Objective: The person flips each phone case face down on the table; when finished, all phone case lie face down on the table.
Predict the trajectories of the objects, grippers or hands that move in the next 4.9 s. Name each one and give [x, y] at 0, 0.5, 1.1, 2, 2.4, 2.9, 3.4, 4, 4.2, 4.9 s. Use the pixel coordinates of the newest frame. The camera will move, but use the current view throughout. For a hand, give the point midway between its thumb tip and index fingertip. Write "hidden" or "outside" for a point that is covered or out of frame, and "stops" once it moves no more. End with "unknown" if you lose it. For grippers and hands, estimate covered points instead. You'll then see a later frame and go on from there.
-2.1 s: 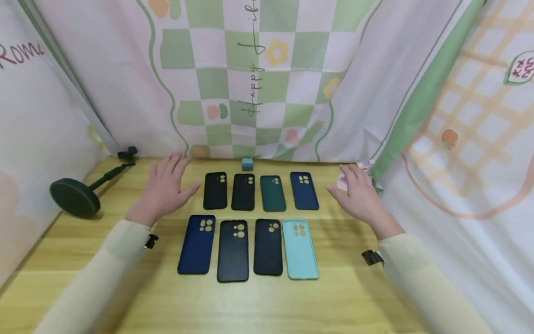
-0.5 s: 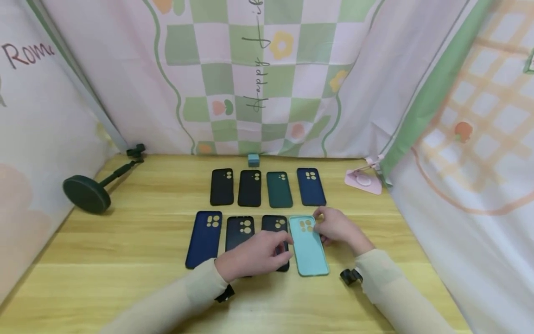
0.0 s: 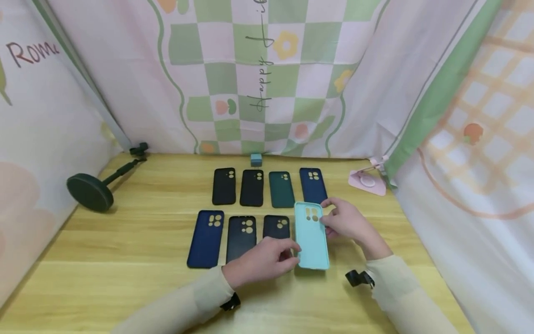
light turquoise phone case: [311, 236] [303, 227] [298, 223] [298, 219] [301, 221] [304, 225] [315, 229] [318, 237] [316, 235] [305, 236]
left hand: [311, 258] [307, 251] [304, 243] [309, 230] [307, 228] [308, 232] [315, 238] [323, 244] [323, 243] [276, 229]
right hand: [332, 213] [327, 205] [315, 196] [310, 193] [316, 192] [324, 194] [337, 202] [336, 216] [336, 218] [305, 214]

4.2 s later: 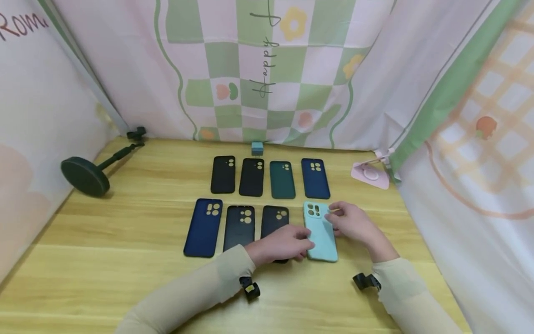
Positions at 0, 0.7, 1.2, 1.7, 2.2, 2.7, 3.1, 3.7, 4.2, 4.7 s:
black phone case: [275, 228] [275, 228] [270, 233] [274, 233] [275, 223] [272, 216] [267, 213] [269, 223] [272, 215] [273, 216]
left hand: [325, 237] [277, 222] [258, 228] [259, 230] [273, 235] [276, 235] [270, 230] [271, 233] [277, 232] [275, 228]
right hand: [338, 212] [307, 208] [295, 210] [296, 211] [300, 200] [298, 195] [295, 189] [278, 190] [282, 188] [286, 188]

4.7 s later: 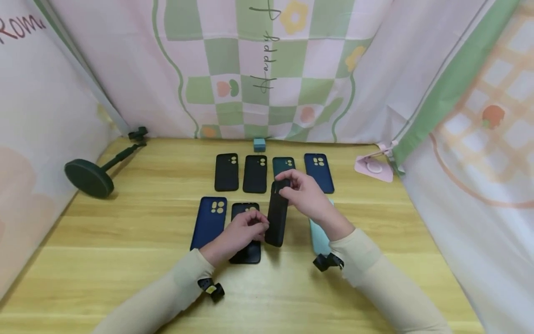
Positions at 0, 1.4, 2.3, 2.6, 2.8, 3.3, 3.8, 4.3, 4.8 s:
black phone case: [278, 212] [286, 225] [286, 230] stops
left hand: [280, 225] [287, 228] [292, 227] [286, 228] [271, 226] [243, 235] [242, 241] [241, 239] [241, 233]
right hand: [290, 184] [301, 201] [302, 202] [299, 202] [292, 205] [267, 201] [263, 203] [264, 207] [271, 196]

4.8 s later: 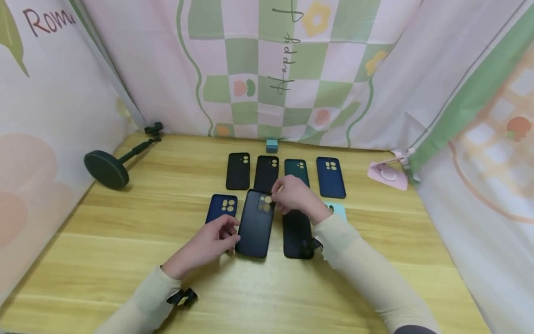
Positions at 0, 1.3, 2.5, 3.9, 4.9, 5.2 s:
left hand: [252, 232] [262, 237] [262, 232] [261, 230] [266, 227] [266, 227]
right hand: [283, 197] [266, 189] [270, 184] [282, 194] [280, 202] [280, 198]

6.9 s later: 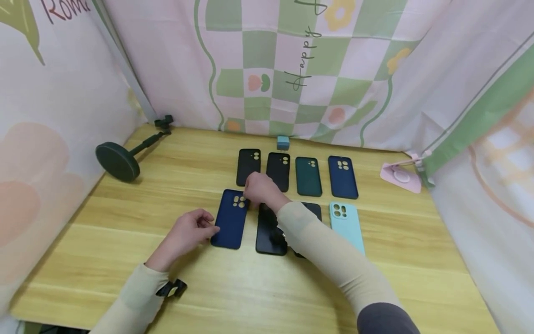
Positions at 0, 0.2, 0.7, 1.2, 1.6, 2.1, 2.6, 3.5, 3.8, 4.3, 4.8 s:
navy blue phone case: [230, 219] [232, 216] [238, 212] [236, 212] [238, 215] [234, 208] [231, 204] [233, 217] stops
left hand: [227, 226] [228, 227] [231, 230] [229, 226] [232, 226] [235, 228] [227, 218] [229, 225] [229, 221] [237, 195] [226, 192]
right hand: [262, 194] [261, 193] [268, 190] [261, 182] [251, 180] [252, 175] [257, 174] [260, 191] [264, 189] [268, 160] [265, 155]

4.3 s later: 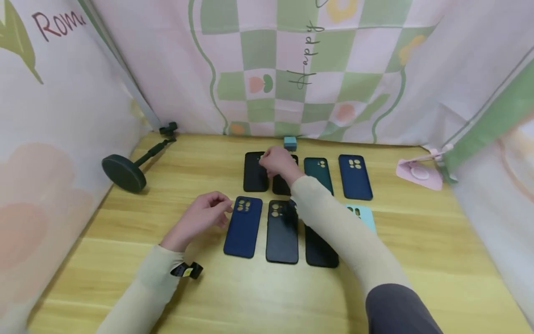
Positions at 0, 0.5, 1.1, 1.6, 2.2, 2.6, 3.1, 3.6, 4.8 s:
black phone case: [255, 172] [251, 170] [247, 163] [251, 168] [248, 176] [248, 179] [251, 180] [258, 177] [259, 170]
left hand: [242, 203] [231, 200] [238, 184] [247, 186] [242, 188] [243, 190] [254, 191] [250, 183] [251, 182]
right hand: [275, 163] [271, 157] [276, 147] [275, 149] [269, 154] [260, 151] [260, 149] [270, 145] [279, 149]

